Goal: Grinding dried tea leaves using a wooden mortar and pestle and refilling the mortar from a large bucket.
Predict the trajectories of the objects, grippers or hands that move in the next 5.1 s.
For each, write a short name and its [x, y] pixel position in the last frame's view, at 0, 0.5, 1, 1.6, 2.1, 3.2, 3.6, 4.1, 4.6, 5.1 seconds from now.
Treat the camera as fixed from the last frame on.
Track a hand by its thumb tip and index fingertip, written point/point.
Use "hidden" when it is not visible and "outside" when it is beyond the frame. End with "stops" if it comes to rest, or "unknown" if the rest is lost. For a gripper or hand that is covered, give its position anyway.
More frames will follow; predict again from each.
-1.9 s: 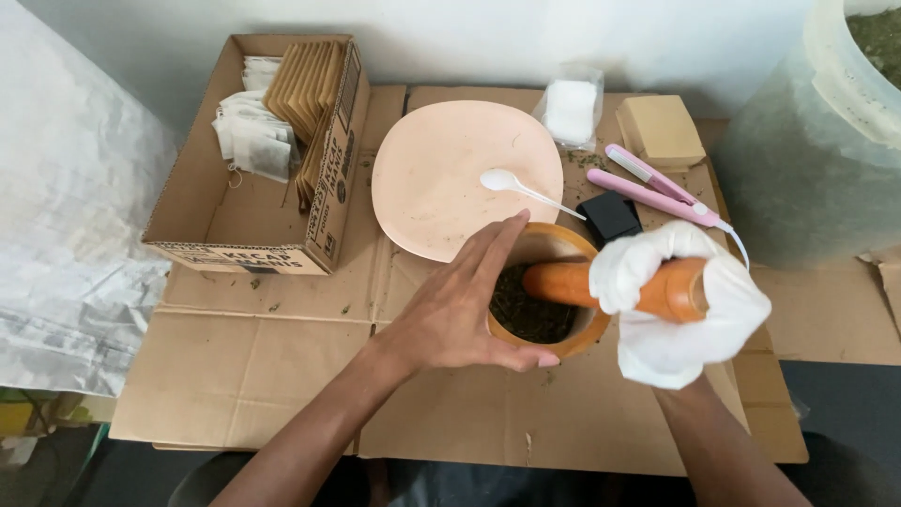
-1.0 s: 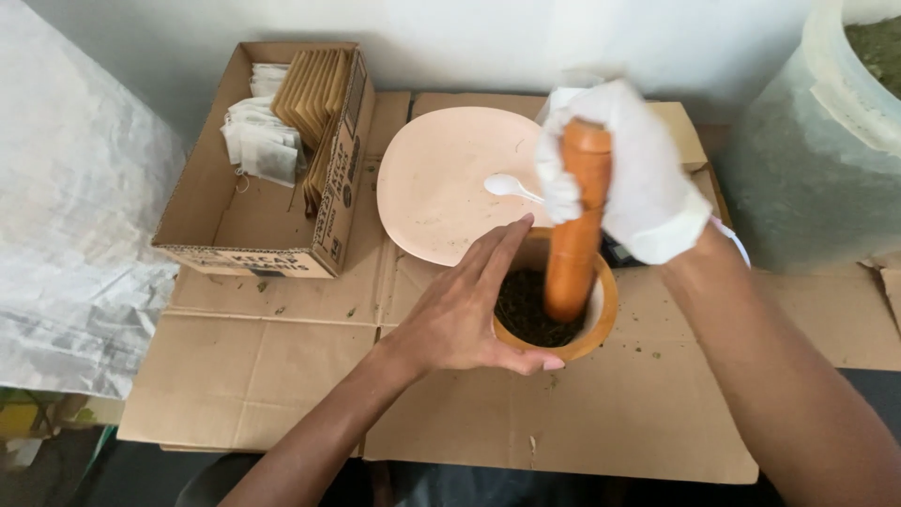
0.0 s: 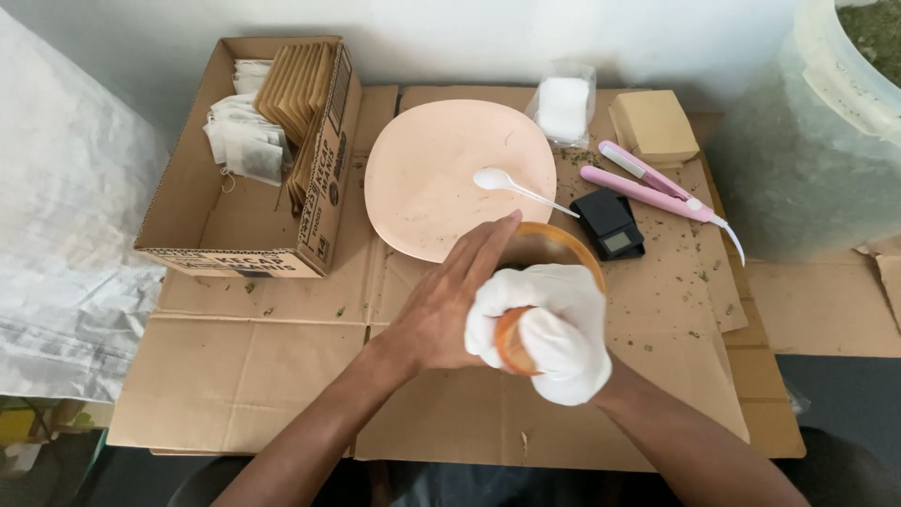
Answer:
wooden pestle: [524, 332] [526, 241] [555, 264] [517, 255] [560, 244] [550, 238] [555, 252] [555, 282] [560, 240] [538, 251]
left hand: [531, 365]/[511, 219] [542, 375]/[505, 219] [543, 370]/[508, 209] [543, 360]/[520, 226] [538, 370]/[506, 205] [537, 363]/[506, 198] [538, 367]/[506, 203] [536, 365]/[505, 203] [536, 360]/[505, 201] [540, 361]/[514, 210]
right hand: [516, 292]/[485, 332] [518, 148]/[511, 206] [594, 174]/[556, 208] [610, 156]/[556, 231] [589, 130]/[561, 194] [554, 143]/[544, 217] [600, 154]/[567, 231] [588, 216]/[530, 273] [646, 157]/[587, 207] [533, 147]/[530, 214]

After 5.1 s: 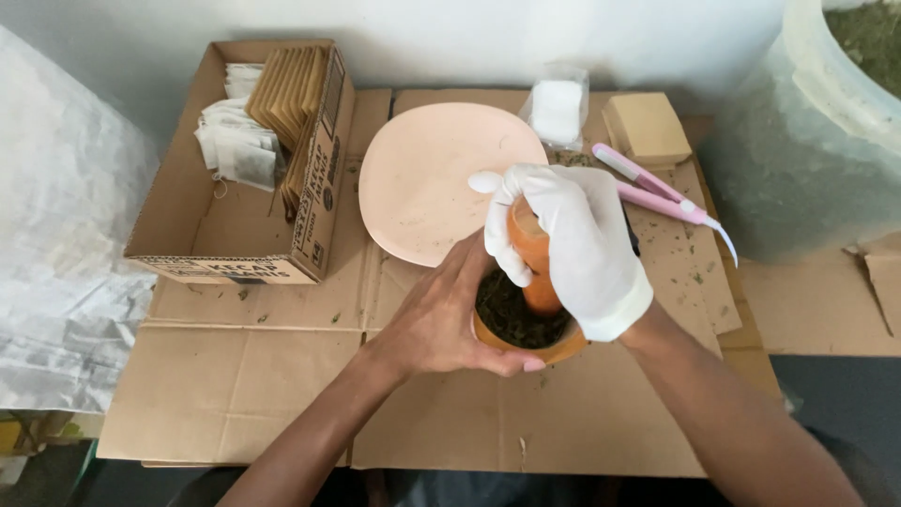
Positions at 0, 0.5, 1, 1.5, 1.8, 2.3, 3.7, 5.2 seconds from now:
wooden pestle: [536, 256] [526, 237] [572, 247] [498, 327] [492, 280] [551, 240] [543, 250] [489, 269]
left hand: [538, 365]/[510, 213] [538, 368]/[499, 205] [535, 369]/[492, 203] [520, 343]/[494, 213] [528, 354]/[498, 218] [531, 373]/[488, 208] [534, 371]/[493, 210] [533, 361]/[509, 234]
right hand: [531, 152]/[528, 219] [513, 151]/[544, 160] [631, 156]/[578, 223] [470, 330]/[478, 350] [350, 304]/[357, 284] [604, 124]/[570, 169] [577, 168]/[542, 222] [489, 211]/[482, 270]

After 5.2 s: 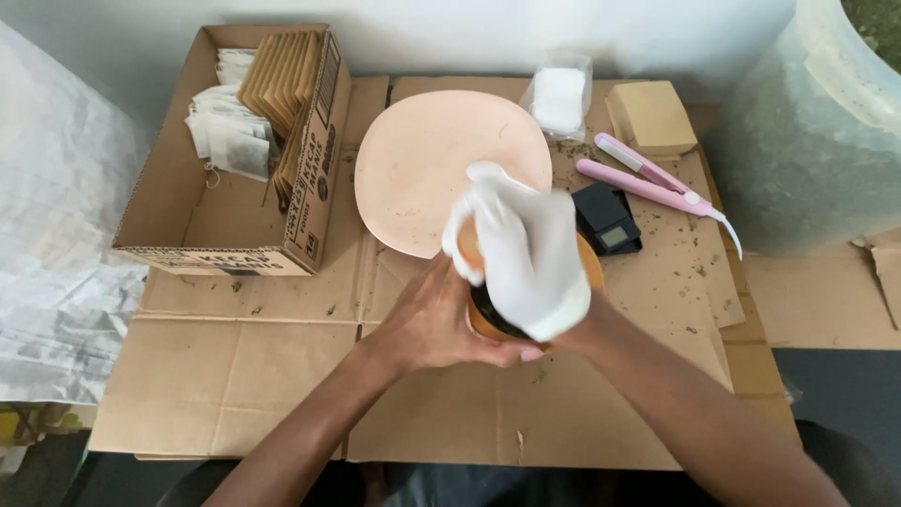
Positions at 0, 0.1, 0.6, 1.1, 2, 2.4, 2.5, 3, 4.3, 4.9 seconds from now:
wooden pestle: [489, 262] [496, 223] [559, 239] [485, 285] [529, 260] [576, 276] [593, 279] [575, 247] [544, 236] [559, 220]
left hand: [533, 358]/[509, 227] [534, 358]/[502, 212] [532, 364]/[478, 195] [521, 367]/[470, 200] [530, 364]/[479, 195] stops
right hand: [488, 202]/[481, 263] [488, 175]/[494, 232] [528, 161]/[537, 221] [498, 212]/[500, 269] [546, 198]/[528, 249] [622, 236]/[591, 282] [635, 232]/[599, 278] [628, 161]/[585, 217] [623, 176]/[567, 213] [600, 156]/[558, 233]

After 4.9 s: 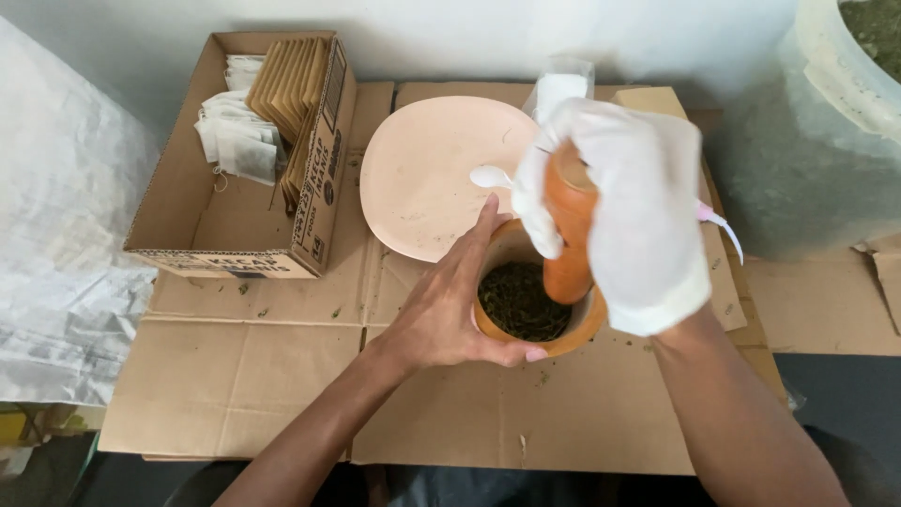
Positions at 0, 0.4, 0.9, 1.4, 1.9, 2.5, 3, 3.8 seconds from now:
wooden pestle: [569, 225] [589, 241] [558, 244] [549, 253] [584, 247] [593, 245] [624, 230] [562, 262]
right hand: [609, 164]/[568, 238] [624, 145]/[585, 210] [630, 175]/[580, 222] [589, 177]/[557, 233] [632, 185]/[638, 211] [669, 168]/[623, 210] [728, 174]/[668, 197] [571, 228]/[536, 259]

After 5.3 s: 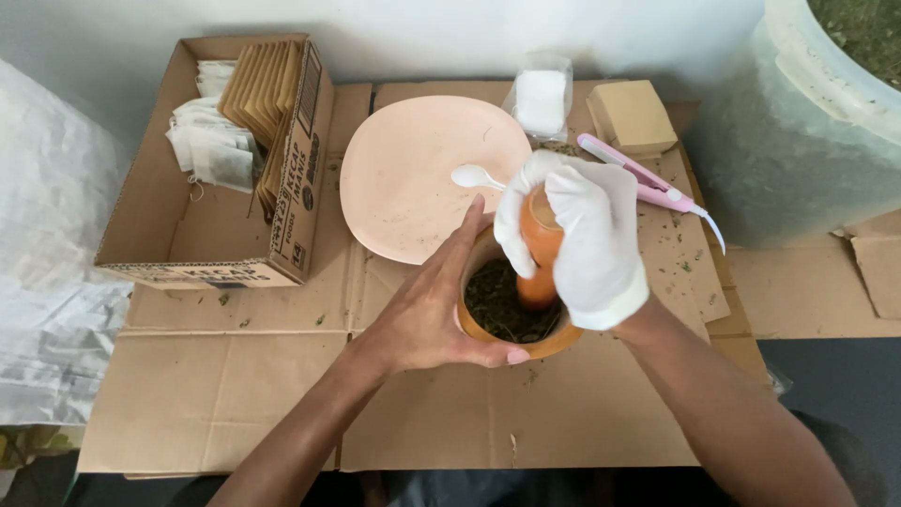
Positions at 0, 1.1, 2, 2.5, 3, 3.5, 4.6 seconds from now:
wooden pestle: [541, 245] [549, 246] [519, 273] [559, 242] [552, 258] [589, 217] [545, 253]
right hand: [570, 184]/[549, 249] [585, 167]/[545, 228] [523, 201]/[491, 246] [574, 184]/[533, 221] [598, 160]/[556, 229] [638, 131]/[586, 193] [591, 144]/[546, 207]

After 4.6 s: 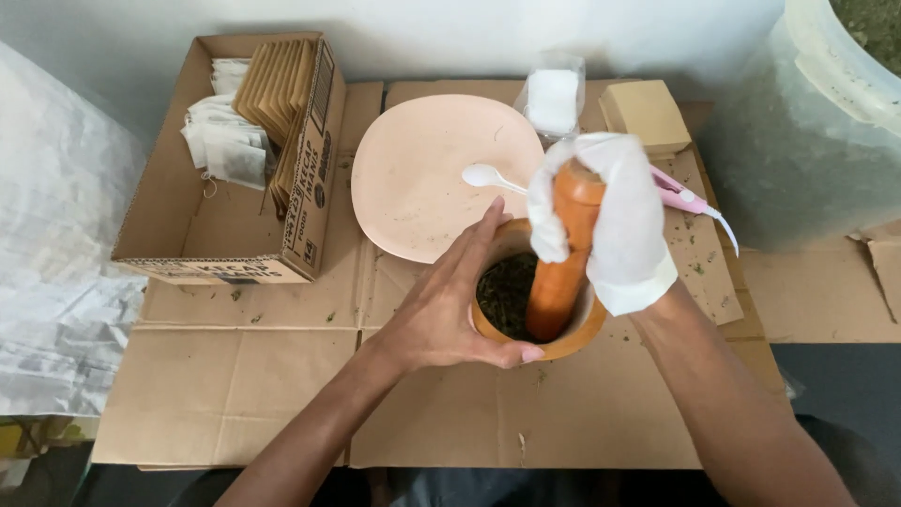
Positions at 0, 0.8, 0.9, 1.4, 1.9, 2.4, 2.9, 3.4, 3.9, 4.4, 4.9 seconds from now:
wooden pestle: [565, 251] [544, 199] [532, 226] [558, 252] [569, 266] [548, 223] [547, 239] [571, 254] [648, 277] [581, 240] [555, 242]
left hand: [535, 357]/[495, 197] [534, 363]/[496, 202] [537, 354]/[512, 209] [537, 357]/[499, 199] [533, 358]/[495, 200] [532, 356]/[493, 197] [537, 356]/[493, 197] [568, 355]/[491, 210] [590, 212]/[584, 248] [522, 197]/[560, 192] [490, 192]/[524, 185]
right hand: [614, 141]/[566, 204] [600, 99]/[555, 168] [580, 119]/[539, 185] [577, 195]/[537, 250] [607, 214]/[565, 269] [564, 141]/[542, 191] [612, 173]/[558, 227] [551, 267]/[620, 237] [712, 213]/[662, 250] [629, 142]/[592, 198] [530, 118]/[520, 177]

